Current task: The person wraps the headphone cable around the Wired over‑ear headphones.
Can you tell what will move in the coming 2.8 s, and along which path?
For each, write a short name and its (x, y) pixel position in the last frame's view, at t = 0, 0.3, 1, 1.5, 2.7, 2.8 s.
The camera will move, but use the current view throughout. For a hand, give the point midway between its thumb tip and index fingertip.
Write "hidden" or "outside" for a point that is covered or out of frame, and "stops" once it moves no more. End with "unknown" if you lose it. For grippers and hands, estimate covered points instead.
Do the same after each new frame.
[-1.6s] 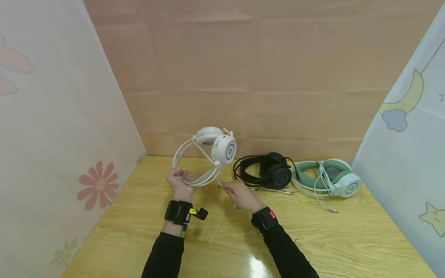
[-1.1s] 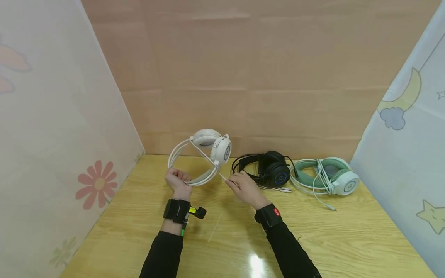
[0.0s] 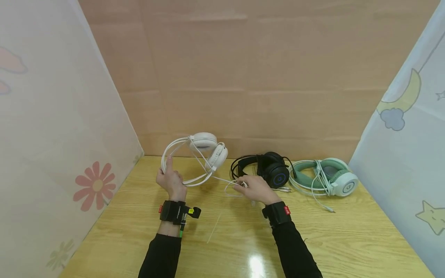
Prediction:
white over-ear headphones: (197, 158) (193, 156) (181, 157) (186, 159) (208, 169) (210, 171)
white headphone cable: (236, 185) (239, 188) (245, 183) (240, 180) (234, 152) (234, 151)
left hand: (170, 164) (166, 163) (158, 161) (171, 161) (194, 160) (195, 161)
right hand: (238, 190) (242, 191) (246, 185) (241, 184) (232, 155) (231, 154)

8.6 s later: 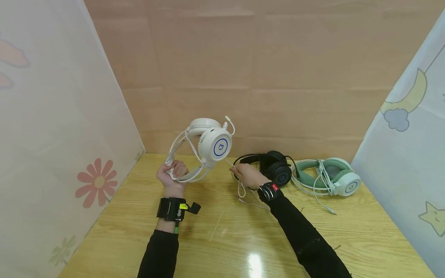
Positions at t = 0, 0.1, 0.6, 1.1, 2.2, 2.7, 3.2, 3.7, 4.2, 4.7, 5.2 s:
white over-ear headphones: (202, 148) (202, 147) (194, 144) (194, 146) (194, 152) (195, 154) (192, 154) (201, 153) (206, 155) (211, 160) (210, 168)
white headphone cable: (241, 185) (239, 188) (243, 193) (246, 200) (248, 193) (246, 191) (245, 193) (247, 190) (236, 170) (235, 154) (235, 150)
left hand: (173, 168) (172, 168) (168, 169) (170, 169) (169, 165) (176, 158) (180, 159) (194, 162) (200, 164) (206, 165) (199, 166)
right hand: (238, 175) (236, 177) (237, 183) (232, 187) (239, 180) (242, 181) (245, 181) (246, 173) (241, 170) (238, 156) (238, 151)

